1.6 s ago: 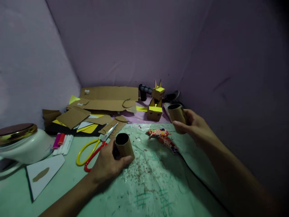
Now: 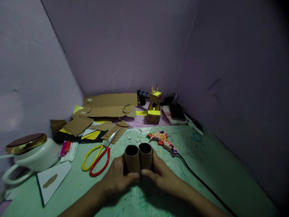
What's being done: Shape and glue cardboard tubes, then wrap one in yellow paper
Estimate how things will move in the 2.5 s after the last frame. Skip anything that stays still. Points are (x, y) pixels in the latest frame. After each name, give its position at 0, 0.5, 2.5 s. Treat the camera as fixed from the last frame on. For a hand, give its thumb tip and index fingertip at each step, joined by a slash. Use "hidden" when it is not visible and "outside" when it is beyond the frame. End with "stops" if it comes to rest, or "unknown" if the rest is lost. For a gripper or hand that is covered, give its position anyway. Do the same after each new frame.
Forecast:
left hand: (140, 174)/(138, 164) (139, 170)/(142, 156) (139, 174)/(139, 165)

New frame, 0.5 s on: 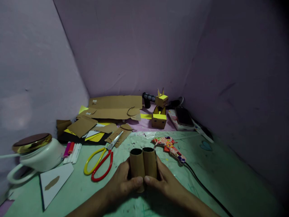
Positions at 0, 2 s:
left hand: (145, 181)/(148, 164) (144, 184)/(144, 173)

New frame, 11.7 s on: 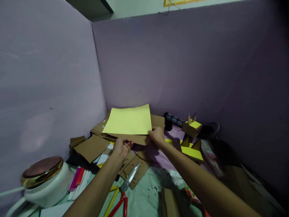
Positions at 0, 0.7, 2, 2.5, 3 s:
right hand: (147, 130)/(149, 128) (144, 131)/(145, 129) (136, 146)/(141, 138) (138, 145)/(142, 138) (138, 145)/(141, 138)

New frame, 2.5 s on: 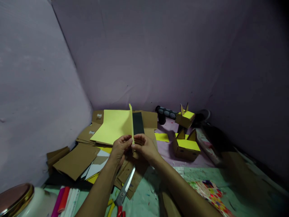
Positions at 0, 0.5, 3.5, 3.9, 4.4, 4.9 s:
brown cardboard tube: (168, 204) (168, 204) (168, 204) (168, 204) outside outside
yellow paper sheet: (122, 126) (122, 126) (129, 163) (131, 165) (137, 170) (152, 202)
colorful patterned glue gun: (210, 193) (210, 193) outside outside outside outside
scissors with red and yellow handles: (120, 200) (120, 200) (120, 200) (120, 200) (120, 200) (111, 210)
right hand: (131, 146)/(135, 139) (132, 147)/(134, 139) outside outside/(237, 205) unknown

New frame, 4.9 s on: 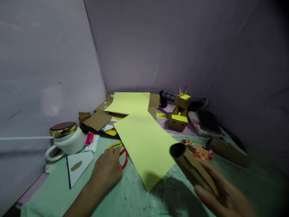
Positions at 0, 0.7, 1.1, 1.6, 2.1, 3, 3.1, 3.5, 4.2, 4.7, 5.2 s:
brown cardboard tube: (193, 169) (151, 175) (156, 172) (162, 172) (162, 172) (154, 172) (155, 170) (156, 171) (176, 176) (176, 181) (176, 180)
yellow paper sheet: (145, 145) (147, 142) (151, 148) stops
scissors with red and yellow handles: (118, 152) (105, 139) stops
left hand: (113, 161)/(119, 152) (126, 141)/(120, 153) (135, 134)/(134, 135) (155, 181)/(167, 183) (153, 171)/(158, 178) unknown
right hand: (192, 181)/(188, 160) (159, 190)/(151, 171) (162, 188)/(157, 165) (155, 182)/(152, 168) (156, 182)/(154, 175) (158, 186)/(154, 165) (159, 184)/(155, 165) (161, 177)/(157, 166) (200, 193)/(194, 186) (202, 201)/(193, 176) (198, 203)/(188, 183)

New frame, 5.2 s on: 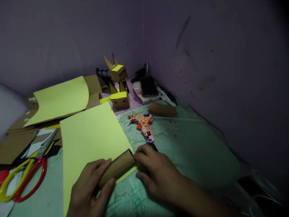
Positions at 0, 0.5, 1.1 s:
left hand: (110, 178)/(111, 162) (109, 177)/(112, 159) (105, 194)/(101, 169)
right hand: (140, 174)/(131, 162) (138, 169)/(133, 165) (133, 162)/(133, 169)

